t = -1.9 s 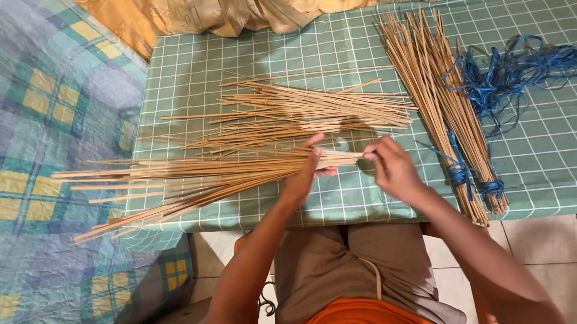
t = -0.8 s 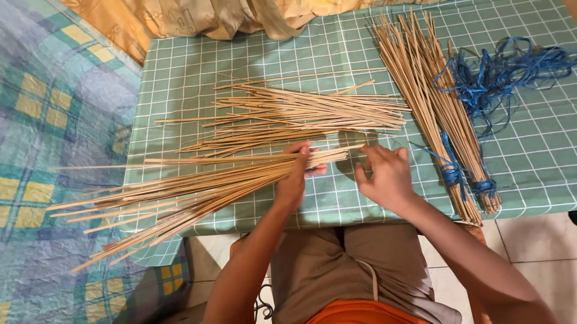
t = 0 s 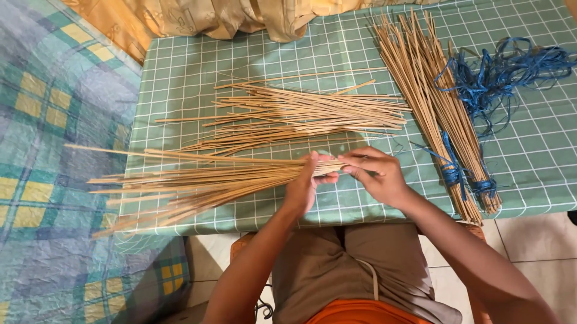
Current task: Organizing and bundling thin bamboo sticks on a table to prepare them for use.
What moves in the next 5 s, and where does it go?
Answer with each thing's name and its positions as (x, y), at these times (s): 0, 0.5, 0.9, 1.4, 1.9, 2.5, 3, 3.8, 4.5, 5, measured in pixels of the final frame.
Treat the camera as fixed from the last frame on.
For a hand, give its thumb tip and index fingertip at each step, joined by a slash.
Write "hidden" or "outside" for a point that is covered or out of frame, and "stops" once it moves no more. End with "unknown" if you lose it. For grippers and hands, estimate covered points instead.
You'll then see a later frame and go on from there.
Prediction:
bunch of bamboo sticks: (216, 180) (215, 175) (212, 174) (211, 174) (218, 167) (203, 187) (204, 190) (214, 181) (209, 178) (201, 179)
few thin bamboo sticks: hidden hidden hidden hidden (291, 126) (256, 175) (254, 167) hidden hidden hidden
left hand: (313, 154)/(328, 156) (307, 153)/(303, 131) (302, 151)/(306, 135) (302, 152)/(307, 137) (310, 154)/(312, 136) (312, 150)/(317, 137) (297, 146)/(302, 136) (299, 146)/(305, 143) (292, 149)/(300, 135) (286, 148)/(290, 134)
right hand: (344, 168)/(340, 158) (355, 138)/(350, 136) (362, 117)/(366, 115) (369, 115)/(366, 113) (365, 147)/(352, 141) (350, 142)/(364, 124) (355, 150)/(367, 118) (337, 149)/(335, 135) (333, 150)/(328, 144) (344, 131)/(341, 130)

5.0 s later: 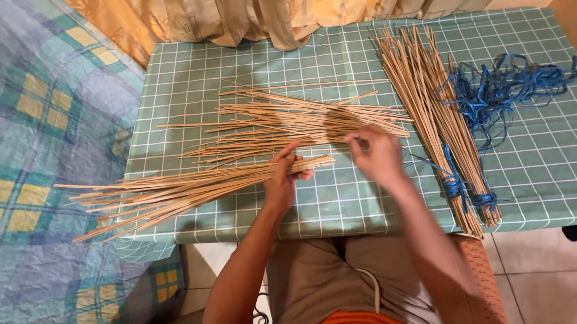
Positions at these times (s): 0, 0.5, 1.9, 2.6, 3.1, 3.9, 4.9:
bunch of bamboo sticks: (206, 187) (203, 187) (202, 195) (221, 179) (212, 181) stops
left hand: (292, 157)/(296, 143) (292, 159)/(296, 145) (290, 153)/(303, 156) (299, 158)/(316, 171) (305, 162)/(310, 145) (304, 158)/(303, 137) (303, 158)/(310, 152)
right hand: (350, 142)/(348, 141) (372, 139)/(372, 140) (368, 161)/(360, 144) (342, 180)/(337, 167) (372, 151)/(372, 142) (372, 149)/(368, 151) (372, 145)/(367, 136)

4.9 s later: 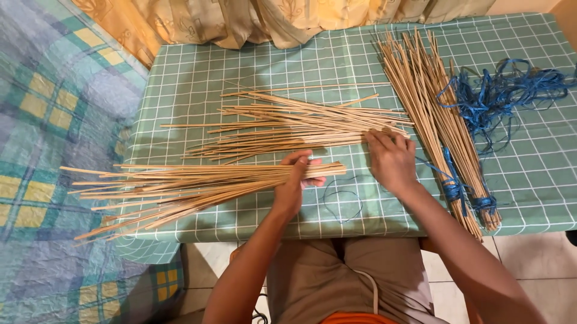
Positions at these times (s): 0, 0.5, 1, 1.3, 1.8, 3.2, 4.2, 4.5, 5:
bunch of bamboo sticks: (212, 184) (212, 182) (217, 181) (213, 189) (218, 189) (203, 183) (245, 181) (242, 184) (190, 191)
strand of blue plastic twine: hidden hidden hidden hidden hidden hidden (520, 97) (570, 29) (395, 95)
few thin bamboo sticks: hidden (297, 100) (233, 166) hidden hidden hidden hidden hidden hidden
left hand: (303, 158)/(309, 153) (304, 158)/(310, 150) (314, 164)/(322, 164) (290, 153)/(301, 156) (299, 153)/(308, 160) (306, 162)/(311, 152) (299, 165)/(304, 162) (296, 166)/(300, 162) (310, 176)/(320, 169)
right hand: (371, 146)/(367, 137) (386, 141)/(380, 141) (354, 169)/(343, 168) (375, 146)/(372, 142) (371, 158)/(365, 147) (349, 171)/(341, 169) (513, 96)/(525, 97) (576, 3)/outside (414, 67)/(406, 69)

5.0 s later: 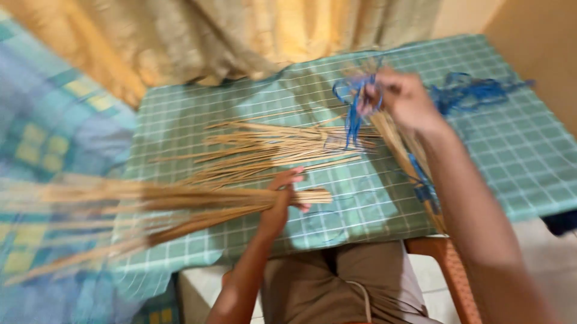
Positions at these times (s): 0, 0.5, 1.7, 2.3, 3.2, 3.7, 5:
bunch of bamboo sticks: (180, 209) (180, 200) (180, 194) (185, 190) (144, 213) (84, 249) (187, 166)
strand of blue plastic twine: (355, 108) (307, 167) (314, 186) (315, 177) (348, 143) (336, 142) (311, 212)
left hand: (291, 187)/(301, 180) (290, 184)/(301, 176) (268, 174)/(276, 166) (269, 179)/(278, 166) (210, 172)/(210, 166) (149, 180)/(148, 174) (291, 194)/(300, 189)
right hand: (367, 84)/(360, 86) (312, 163)/(307, 139) (393, 133)/(444, 108) (342, 142)/(340, 143) (465, 128)/(460, 118) (481, 89)/(473, 107) (296, 180)/(292, 173)

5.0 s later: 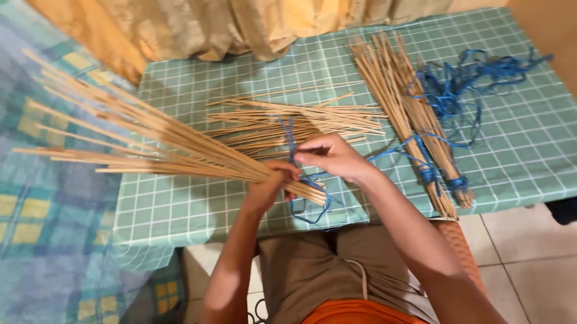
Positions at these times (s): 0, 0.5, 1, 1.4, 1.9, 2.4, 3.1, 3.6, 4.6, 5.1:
bunch of bamboo sticks: (185, 147) (187, 179) (213, 203) (218, 195) (214, 190) (198, 202) (183, 220) (205, 217) (212, 197) (168, 210)
strand of blue plastic twine: (311, 193) (337, 164) (334, 169) (325, 175) (324, 176) (324, 171) (340, 157) (310, 164) (305, 169) (320, 188)
left hand: (291, 175)/(300, 171) (273, 164)/(282, 159) (291, 168)/(297, 157) (294, 169)/(300, 154) (299, 170)/(308, 170) (270, 165)/(276, 167) (262, 160)/(250, 142) (282, 169)/(281, 178) (289, 167)/(300, 168) (256, 158)/(265, 164)
right hand: (296, 161)/(292, 154) (349, 114)/(348, 112) (325, 150)/(329, 151) (314, 167)/(314, 170) (308, 169)/(310, 174) (292, 184)/(294, 184) (349, 149)/(346, 147) (299, 173)/(299, 174) (292, 178)/(294, 172) (323, 190)/(318, 196)

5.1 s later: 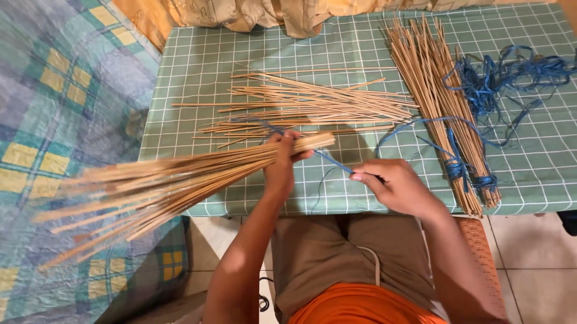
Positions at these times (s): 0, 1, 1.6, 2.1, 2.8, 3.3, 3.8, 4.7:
bunch of bamboo sticks: (194, 176) (178, 148) (239, 140) (210, 106) (186, 103) (193, 149) (239, 135) (179, 152)
strand of blue plastic twine: (352, 170) (343, 143) (375, 162) (373, 166) (360, 164) (352, 176) (336, 152) (355, 143)
left hand: (286, 133)/(294, 140) (326, 126)/(334, 133) (360, 145)/(365, 155) (364, 141)/(362, 152) (346, 142)/(345, 148) (338, 160)/(337, 167) (318, 129)/(325, 142) (326, 120)/(334, 132)
right hand: (356, 172)/(350, 178) (361, 143)/(373, 149) (404, 104)/(400, 108) (383, 163)/(380, 167) (389, 156)/(407, 172) (395, 145)/(392, 143) (382, 183)/(367, 177) (370, 214)/(366, 211)

